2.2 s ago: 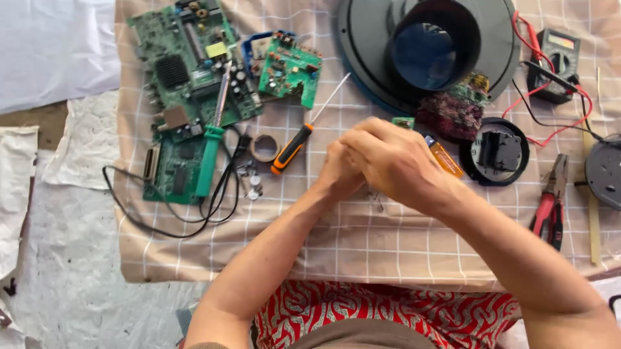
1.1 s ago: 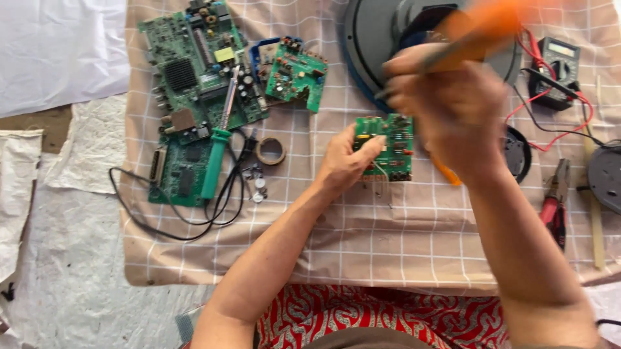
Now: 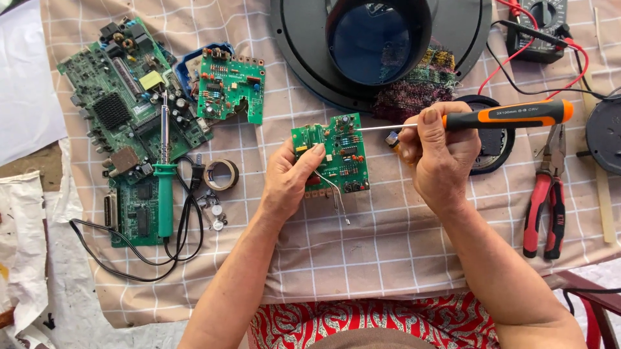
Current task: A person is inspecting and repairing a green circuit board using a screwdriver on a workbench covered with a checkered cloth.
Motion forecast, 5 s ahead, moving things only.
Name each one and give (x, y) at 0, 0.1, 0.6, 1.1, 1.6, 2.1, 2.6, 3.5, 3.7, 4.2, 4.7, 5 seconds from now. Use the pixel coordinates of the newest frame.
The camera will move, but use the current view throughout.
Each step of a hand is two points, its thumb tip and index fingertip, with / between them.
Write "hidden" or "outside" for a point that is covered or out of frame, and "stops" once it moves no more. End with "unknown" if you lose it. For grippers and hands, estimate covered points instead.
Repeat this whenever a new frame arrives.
orange and black screwdriver: (460, 120) (457, 121) (460, 119) (454, 117) (441, 125) (449, 132) (449, 133) (447, 122) (448, 128) (450, 127) (447, 137) (448, 134)
right hand: (431, 107)/(425, 120) (430, 108)/(423, 119) (436, 103)/(429, 117) (430, 101)/(420, 119) (414, 111)/(412, 121) (424, 119)/(423, 125) (423, 121)/(419, 128) (424, 111)/(420, 120) (424, 116)/(419, 123) (425, 116)/(422, 123) (419, 129)/(417, 134) (415, 125)/(417, 132)

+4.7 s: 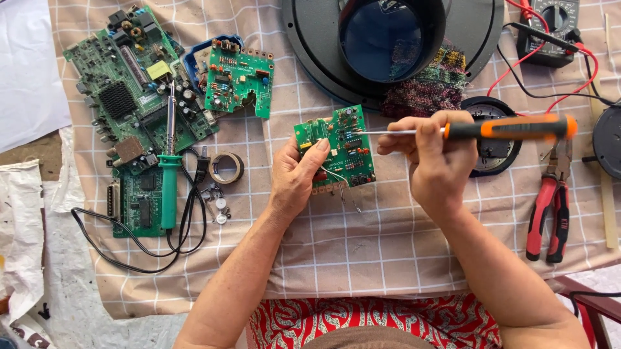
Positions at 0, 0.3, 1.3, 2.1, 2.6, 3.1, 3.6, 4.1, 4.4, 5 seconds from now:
orange and black screwdriver: (463, 131) (463, 127) (466, 125) (468, 119) (460, 117) (459, 116) (475, 133) (458, 150) (446, 165) (464, 144)
right hand: (433, 123)/(430, 129) (430, 120)/(430, 126) (435, 117)/(434, 122) (441, 111)/(438, 116) (436, 108)/(432, 117) (433, 109)/(429, 119) (444, 126)/(442, 130) (418, 134)/(423, 142) (399, 151)/(408, 155) (424, 132)/(422, 142)

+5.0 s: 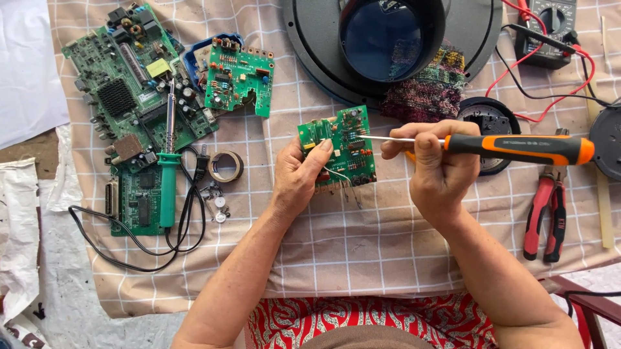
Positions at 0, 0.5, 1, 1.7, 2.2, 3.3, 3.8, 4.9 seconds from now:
orange and black screwdriver: (464, 143) (459, 150) (425, 185) (462, 155) (446, 123) (460, 115) (464, 143) (451, 158)
small green circuit board with loose white wires: (337, 148) (336, 147) (332, 143) (334, 145) (337, 151) (338, 155) (334, 148) (326, 139)
left hand: (335, 140)/(339, 143) (335, 137)/(338, 137) (324, 133)/(327, 133) (330, 136)/(332, 133) (336, 141)/(339, 141) (339, 142)/(342, 140) (329, 138)/(333, 137) (320, 129)/(322, 125)
right hand: (425, 131)/(422, 142) (419, 136)/(420, 145) (382, 160)/(394, 173) (420, 144)/(418, 151) (422, 119)/(417, 127) (435, 115)/(430, 121) (430, 135)/(429, 140) (416, 147)/(414, 152)

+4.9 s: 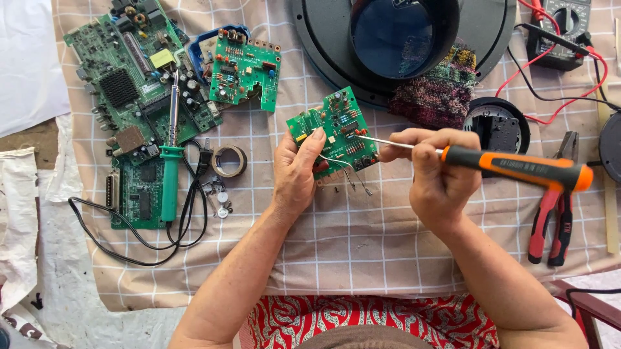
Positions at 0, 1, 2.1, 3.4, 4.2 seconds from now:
orange and black screwdriver: (461, 157) (456, 161) (449, 168) (481, 149) (469, 169)
small green circuit board with loose white wires: (333, 135) (335, 137) (334, 140) (324, 129) (318, 125)
left hand: (327, 125)/(329, 120) (335, 129)/(337, 124) (328, 130)/(332, 123) (310, 120)/(313, 112) (301, 119)/(303, 115)
right hand: (426, 145)/(422, 150) (418, 149)/(421, 153) (404, 153)/(409, 158) (444, 145)/(438, 149) (431, 160)/(433, 158)

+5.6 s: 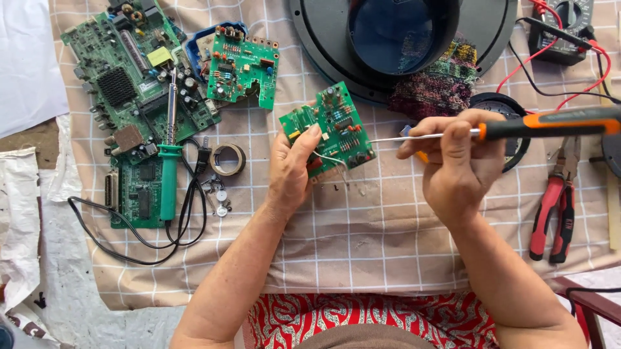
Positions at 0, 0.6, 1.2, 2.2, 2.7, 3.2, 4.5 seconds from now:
orange and black screwdriver: (499, 130) (472, 140) (465, 144) (484, 136) (562, 91) (561, 133) (509, 210)
small green circuit board with loose white wires: (327, 132) (331, 136) (330, 138) (339, 142) (328, 146) (342, 164) (343, 147)
left hand: (316, 129)/(316, 105) (322, 133)/(320, 110) (328, 125)/(329, 117) (336, 134)/(337, 114) (334, 146)/(326, 129) (356, 159)/(344, 138) (353, 151)/(334, 138)
right hand: (459, 124)/(459, 127) (432, 137)/(438, 137) (413, 138)/(423, 143) (439, 129)/(443, 132) (512, 85)/(489, 98) (504, 123)/(486, 132) (438, 166)/(432, 160)

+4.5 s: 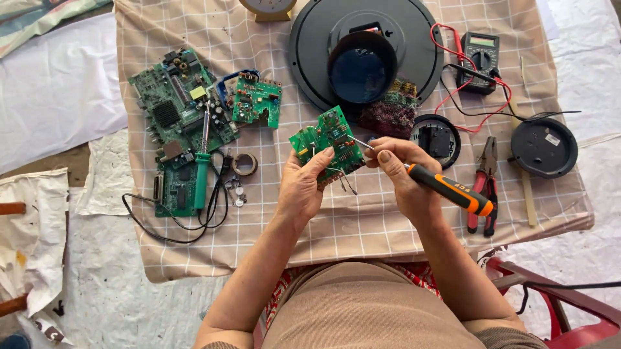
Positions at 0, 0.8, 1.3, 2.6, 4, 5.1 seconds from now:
orange and black screwdriver: (420, 174) (412, 147) (429, 122) (424, 125) (426, 114) (436, 126)
small green circuit board with loose white wires: (327, 146) (325, 140) (329, 141) (334, 142) (340, 152) (343, 152)
left hand: (333, 148)/(321, 141) (332, 142)/(320, 134) (335, 144)/(324, 134) (348, 144)/(336, 132) (351, 156)/(340, 141) (352, 157)/(343, 143)
right hand: (380, 151)/(377, 149) (360, 142)/(366, 136) (385, 121)/(385, 128) (382, 124)/(379, 132) (390, 118)/(389, 127) (399, 123)/(393, 130)

